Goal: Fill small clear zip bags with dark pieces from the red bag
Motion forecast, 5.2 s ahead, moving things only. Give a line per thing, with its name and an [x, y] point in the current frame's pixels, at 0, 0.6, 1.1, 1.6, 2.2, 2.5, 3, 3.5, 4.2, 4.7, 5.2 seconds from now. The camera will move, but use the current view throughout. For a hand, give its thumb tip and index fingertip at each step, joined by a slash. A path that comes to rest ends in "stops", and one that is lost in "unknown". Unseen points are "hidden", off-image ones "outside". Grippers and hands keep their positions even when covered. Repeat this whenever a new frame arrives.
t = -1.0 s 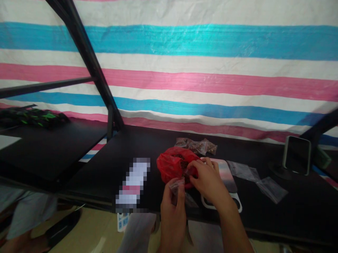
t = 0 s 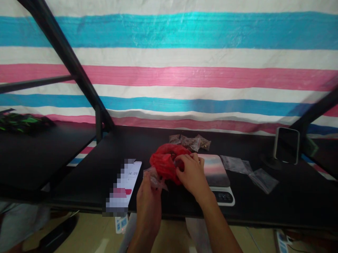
small clear zip bag: [154, 179] [148, 177] [144, 177] [158, 182] [179, 190] [172, 178] [169, 180] [156, 204] [142, 185] [153, 184] [156, 187]
small clear scoop cup: [178, 164] [177, 167] hidden hidden [179, 160] [178, 161] [169, 168] [160, 164] [161, 170] [163, 167] [156, 171]
red plastic bag of dark pieces: [169, 162] [166, 164] [164, 165] [169, 167] [160, 170] [160, 170] [160, 170] [160, 170] [159, 174] [161, 177] [161, 177]
right hand: [180, 165]/[175, 161] [174, 171]/[173, 166] [174, 167]/[174, 163] [174, 173]/[170, 167] [183, 160]/[180, 158] [184, 166]/[181, 158] [180, 172]/[171, 157] [163, 166]/[157, 162] [160, 173]/[157, 171] [167, 165]/[163, 161] [166, 176]/[157, 165]

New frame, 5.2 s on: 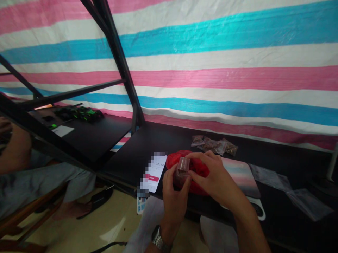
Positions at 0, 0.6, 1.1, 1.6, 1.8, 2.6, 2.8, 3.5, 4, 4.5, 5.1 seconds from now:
small clear zip bag: [181, 179] [174, 179] [194, 193] [185, 185] [186, 183] [174, 177] [172, 180] [169, 176] [174, 184] [171, 181] [168, 173]
small clear scoop cup: [183, 165] [192, 160] [193, 157] [192, 163] [192, 161] [189, 167] [196, 175] [188, 172] [188, 169] [190, 171] [188, 167]
red plastic bag of dark pieces: [189, 171] [189, 171] [189, 171] [185, 168] [186, 166] [184, 168] [184, 170] [181, 170] [183, 167] [187, 168] [188, 164]
left hand: [187, 175]/[178, 164] [179, 176]/[171, 169] [198, 192]/[189, 182] [192, 180]/[185, 174] [191, 179]/[183, 174] [180, 172]/[175, 170] [177, 173]/[173, 172] [172, 170]/[172, 168] [177, 176]/[177, 175] [167, 172]/[169, 170] [173, 168]/[169, 165]
right hand: [192, 171]/[185, 160] [195, 163]/[190, 159] [198, 159]/[192, 153] [197, 163]/[191, 158] [195, 162]/[190, 158] [194, 167]/[189, 164] [200, 176]/[195, 173] [192, 173]/[188, 170] [192, 172]/[187, 169] [190, 173]/[187, 170] [191, 167]/[190, 164]

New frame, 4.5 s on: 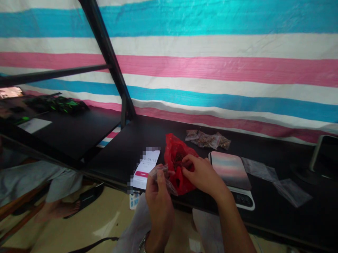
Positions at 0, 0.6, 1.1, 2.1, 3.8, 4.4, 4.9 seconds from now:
small clear zip bag: [164, 177] [160, 169] [175, 170] hidden [175, 197] [163, 189] [170, 189]
small clear scoop cup: [183, 166] [182, 162] [181, 158] [187, 154] [179, 160] [188, 166] [187, 166]
left hand: [159, 168]/[161, 166] [166, 164]/[161, 160] [183, 168]/[174, 158] unknown
right hand: [183, 168]/[181, 165] [185, 162]/[183, 159] [188, 162]/[183, 154] [194, 163]/[187, 153] [184, 165]/[176, 159] [191, 169]/[186, 164] [192, 168]/[185, 162]

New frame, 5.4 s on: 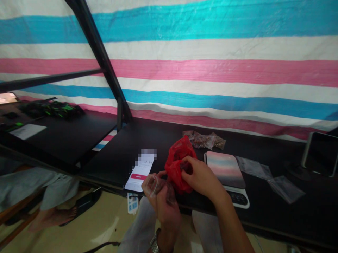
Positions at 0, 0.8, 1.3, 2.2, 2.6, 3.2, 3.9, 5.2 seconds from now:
small clear zip bag: [152, 185] [166, 178] [175, 174] [159, 185] [167, 192] [170, 188] [189, 207] [175, 183]
small clear scoop cup: [184, 167] [191, 158] [182, 161] [185, 159] [181, 173] [190, 161] [190, 161] [177, 174]
right hand: [183, 172]/[179, 167] [190, 159]/[187, 157] [189, 164]/[184, 155] [187, 164]/[181, 155] [181, 177]/[172, 172] [194, 164]/[188, 158] [193, 164]/[186, 158] [185, 180]/[175, 168]

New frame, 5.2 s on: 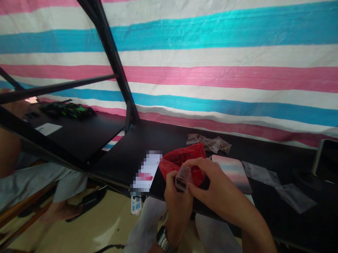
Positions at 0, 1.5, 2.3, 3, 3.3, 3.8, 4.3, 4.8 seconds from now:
small clear zip bag: [181, 184] [167, 185] [169, 202] [161, 178] [161, 177] [179, 184] [178, 177] [175, 175]
small clear scoop cup: [184, 175] [183, 161] [193, 161] [181, 166] [185, 165] [191, 161] [183, 167] [187, 157]
red plastic bag of dark pieces: [182, 166] [181, 166] [190, 173] [187, 172] [190, 174] [186, 164] stops
left hand: [189, 177]/[180, 174] [172, 176]/[167, 175] [176, 185]/[172, 184] [168, 170]/[166, 169] [167, 168]/[166, 167] [183, 174]/[180, 174] [186, 171]/[180, 168] [182, 167]/[176, 168]
right hand: [191, 181]/[182, 169] [185, 164]/[180, 158] [191, 163]/[187, 158] [180, 168]/[178, 162] [184, 167]/[181, 164] [195, 162]/[192, 158] [191, 173]/[184, 163] [192, 164]/[189, 150]

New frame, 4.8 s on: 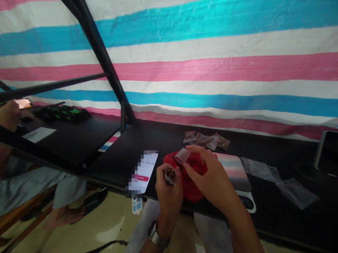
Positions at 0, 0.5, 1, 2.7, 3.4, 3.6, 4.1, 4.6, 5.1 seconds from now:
small clear zip bag: [170, 176] [170, 191] [173, 179] [193, 170] [195, 164] [215, 160] [224, 168] stops
left hand: [178, 167]/[172, 168] [177, 177]/[174, 178] [181, 173]/[173, 171] [189, 175]/[189, 168] [190, 172]/[192, 161] [188, 169]/[191, 167] [198, 172]/[204, 176] [196, 177]/[203, 180] [193, 177]/[201, 181]
right hand: [188, 163]/[184, 149] [185, 164]/[181, 159] [177, 181]/[174, 171] [196, 160]/[189, 161] [207, 157]/[204, 158] [225, 152]/[221, 154] [251, 159]/[245, 157] [252, 160]/[243, 162] [241, 159]/[236, 164]

